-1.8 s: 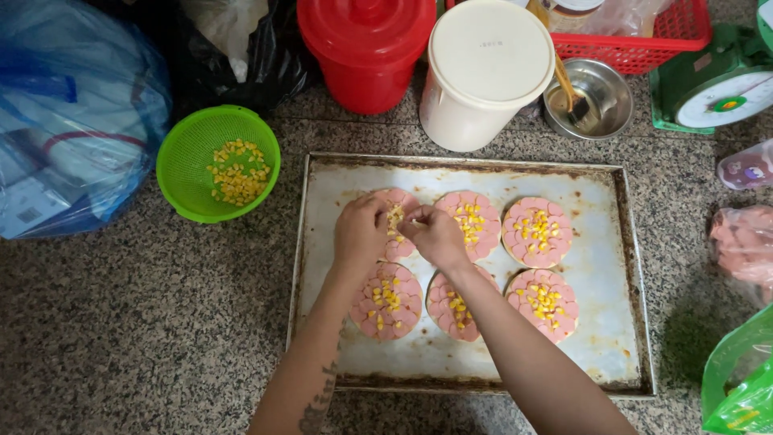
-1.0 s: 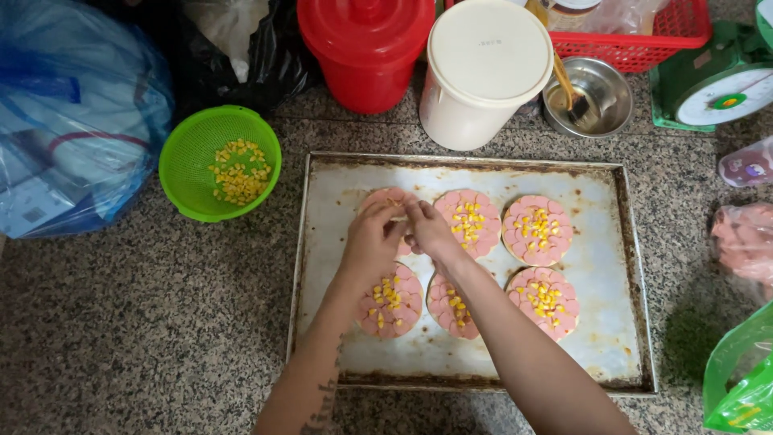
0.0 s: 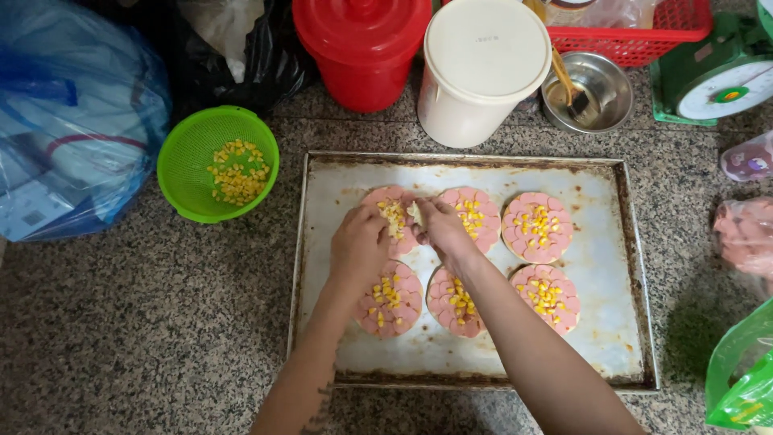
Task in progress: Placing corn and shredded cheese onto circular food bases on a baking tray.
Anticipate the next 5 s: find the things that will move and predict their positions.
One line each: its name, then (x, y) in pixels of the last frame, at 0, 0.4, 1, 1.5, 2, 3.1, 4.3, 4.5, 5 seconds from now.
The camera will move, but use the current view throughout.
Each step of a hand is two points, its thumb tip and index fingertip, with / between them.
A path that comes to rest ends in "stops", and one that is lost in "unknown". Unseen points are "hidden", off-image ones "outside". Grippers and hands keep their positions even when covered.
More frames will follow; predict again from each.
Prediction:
clump of shredded cheese: (415, 214) (404, 220) (407, 222) (413, 218) (412, 225) (412, 214) (406, 218) (400, 219) (412, 225)
left hand: (387, 232)/(386, 230) (398, 226)/(398, 220) (405, 219)/(404, 214) (395, 213)/(396, 209) (389, 213)/(401, 197) (375, 221)/(380, 218) (403, 220)/(403, 218) (403, 217)/(400, 215) (392, 212)/(393, 211)
right hand: (418, 196)/(409, 202) (400, 200)/(390, 208) (409, 202)/(398, 204) (425, 198)/(411, 207) (410, 208)/(405, 207) (420, 193)/(407, 199) (410, 196)/(395, 201) (395, 204)/(391, 212) (413, 209)/(408, 213)

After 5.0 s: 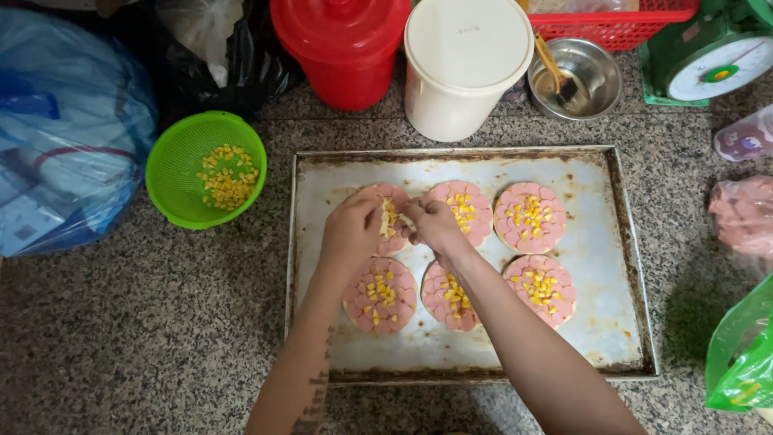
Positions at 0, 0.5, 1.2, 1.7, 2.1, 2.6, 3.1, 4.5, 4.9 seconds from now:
clump of shredded cheese: (406, 221) (431, 215) (472, 212) (467, 206) (467, 205) (471, 205) (473, 202) stops
left hand: (384, 210)/(385, 209) (400, 217)/(395, 219) (476, 211)/(482, 202) (470, 201)/(474, 194) (463, 206)/(463, 205) (458, 204)/(470, 193) (470, 197)/(481, 188) (455, 196)/(457, 195) (479, 198)/(483, 190)
right hand: (405, 205)/(401, 210) (442, 195)/(419, 196) (468, 203)/(465, 197) (476, 200)/(467, 197) (469, 201)/(467, 200) (475, 206)/(472, 200) (472, 203)/(472, 197) (469, 207)/(473, 207) (472, 204)/(470, 200)

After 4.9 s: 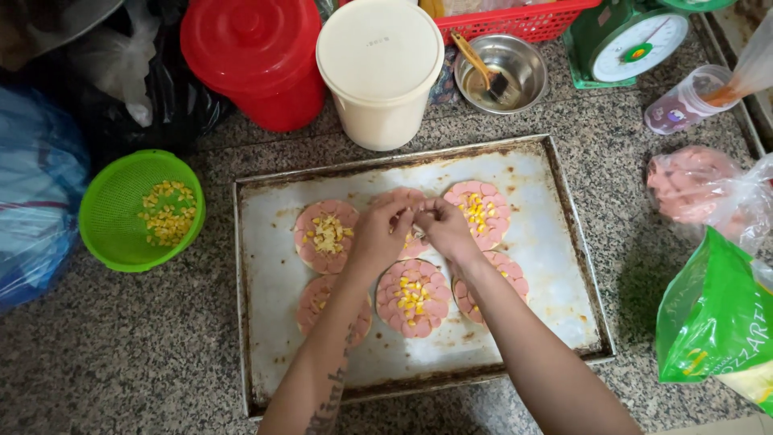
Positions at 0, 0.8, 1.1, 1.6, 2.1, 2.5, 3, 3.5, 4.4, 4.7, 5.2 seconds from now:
clump of shredded cheese: (418, 216) (421, 218) (423, 218) (423, 232) (411, 226) (429, 220) (440, 214) (425, 212) (446, 209) (459, 212) (499, 214)
left hand: (413, 211)/(417, 202) (386, 221)/(393, 216) (389, 222)/(389, 224) (397, 220)/(404, 211) (404, 219)/(404, 216) (392, 214)/(397, 213) (388, 217)/(397, 209) (424, 225)/(424, 206) (383, 217)/(385, 219) (386, 220)/(389, 218) (442, 233)/(445, 227)
right hand: (415, 214)/(414, 210) (420, 220)/(415, 222) (415, 218)/(416, 220) (417, 199)/(408, 211) (397, 204)/(398, 202) (423, 198)/(422, 192) (439, 202)/(437, 188) (424, 196)/(424, 189) (449, 189)/(444, 191) (460, 192)/(451, 191) (503, 200)/(489, 197)

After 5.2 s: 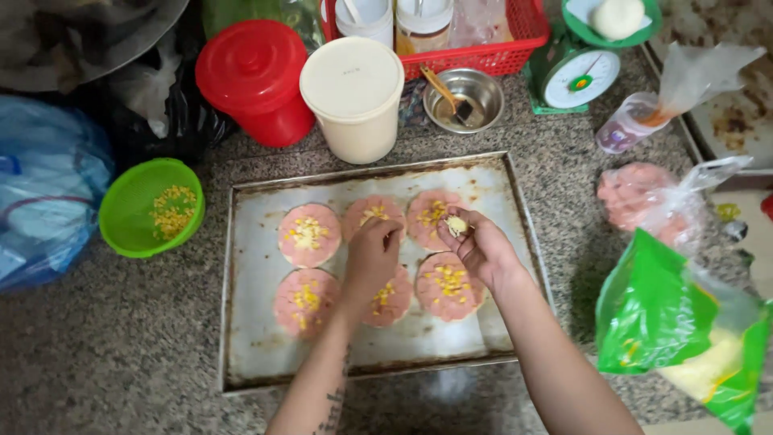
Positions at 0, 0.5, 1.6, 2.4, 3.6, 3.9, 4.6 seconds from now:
clump of shredded cheese: (457, 225) (477, 220) (472, 222) (448, 212) (448, 220) stops
left hand: (399, 237)/(403, 232) (371, 220)/(375, 218) (395, 201)/(392, 211) (440, 214)/(441, 204) (431, 221)/(435, 217) (429, 219)/(439, 213) (430, 217)/(431, 214)
right hand: (459, 212)/(448, 211) (481, 208)/(468, 206) (472, 208)/(464, 207) (454, 205)/(452, 202) (444, 224)/(441, 215) (447, 220)/(440, 217) (441, 223)/(443, 221)

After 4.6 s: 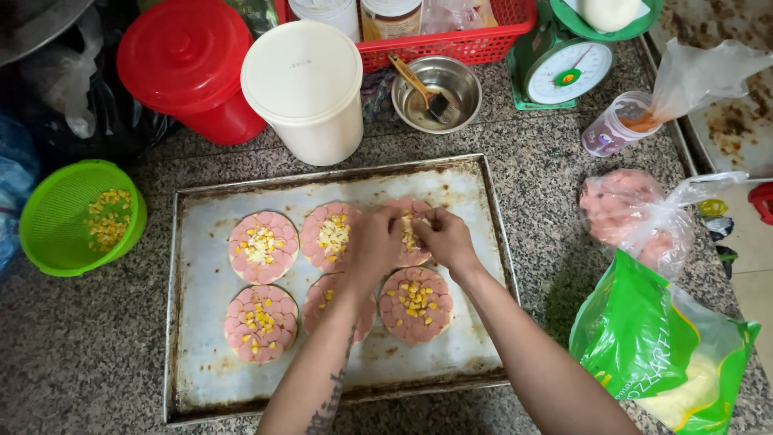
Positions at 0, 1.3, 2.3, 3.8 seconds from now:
left hand: (401, 223)/(404, 219) (406, 220)/(409, 218) (391, 221)/(401, 215) (419, 219)/(421, 215)

